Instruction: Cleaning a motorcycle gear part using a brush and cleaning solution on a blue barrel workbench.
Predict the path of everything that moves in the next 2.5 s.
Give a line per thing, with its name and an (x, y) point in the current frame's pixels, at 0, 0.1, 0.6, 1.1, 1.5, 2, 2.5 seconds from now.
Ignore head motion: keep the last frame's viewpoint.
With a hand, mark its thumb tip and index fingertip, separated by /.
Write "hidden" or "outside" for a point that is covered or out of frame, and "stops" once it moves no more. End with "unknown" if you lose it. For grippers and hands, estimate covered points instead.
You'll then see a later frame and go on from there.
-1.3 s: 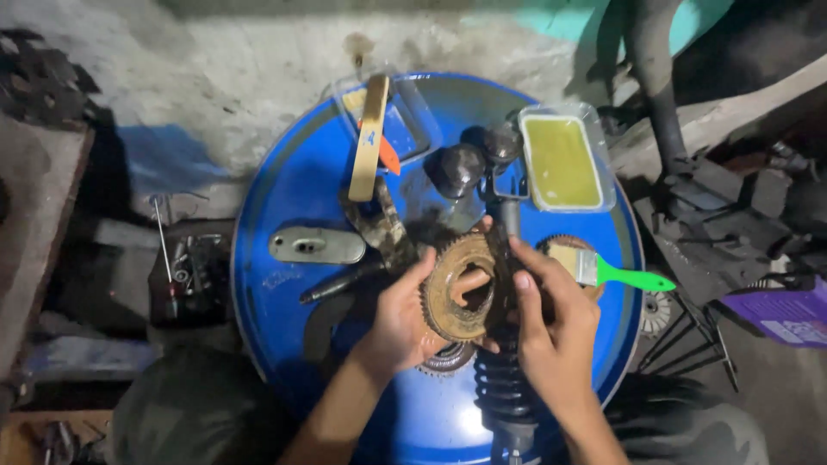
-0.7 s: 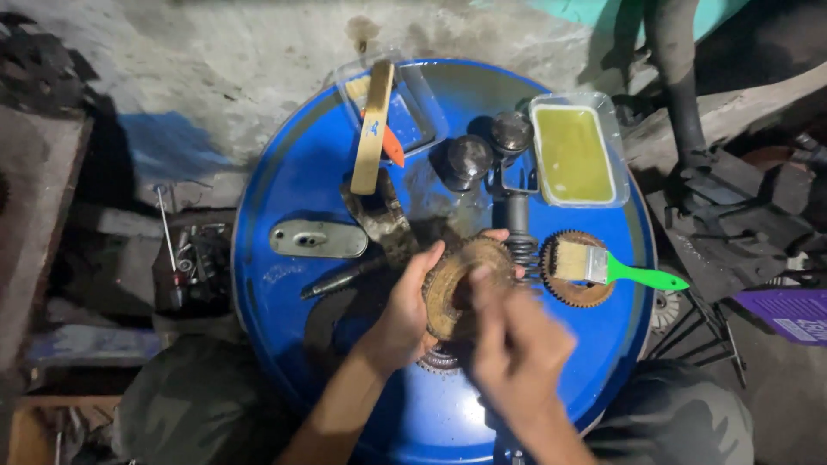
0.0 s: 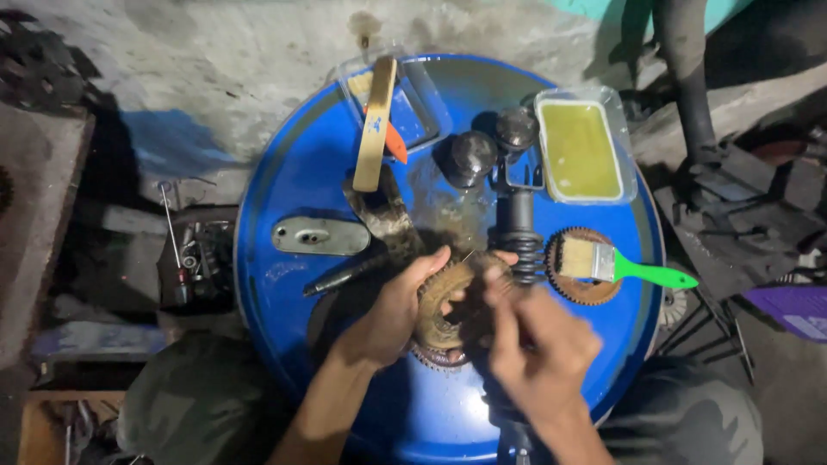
rusty ring gear with large center hole: (459, 300) (465, 296) (459, 298) (452, 295) (454, 287) (438, 267) (423, 272)
small dark scrubbing brush: (481, 287) (456, 314) (480, 293) (482, 273) (432, 305) (445, 298) (406, 324)
left hand: (446, 250)/(488, 295) (454, 275)/(467, 261) (440, 242)/(508, 250) (434, 246)/(500, 261) (420, 243)/(463, 259) (399, 240)/(467, 211) (366, 241)/(433, 215)
right hand: (496, 286)/(495, 305) (466, 307)/(458, 316) (493, 289)/(503, 338) (504, 296)/(505, 289) (449, 327)/(444, 313) (463, 327)/(455, 309) (435, 358)/(425, 333)

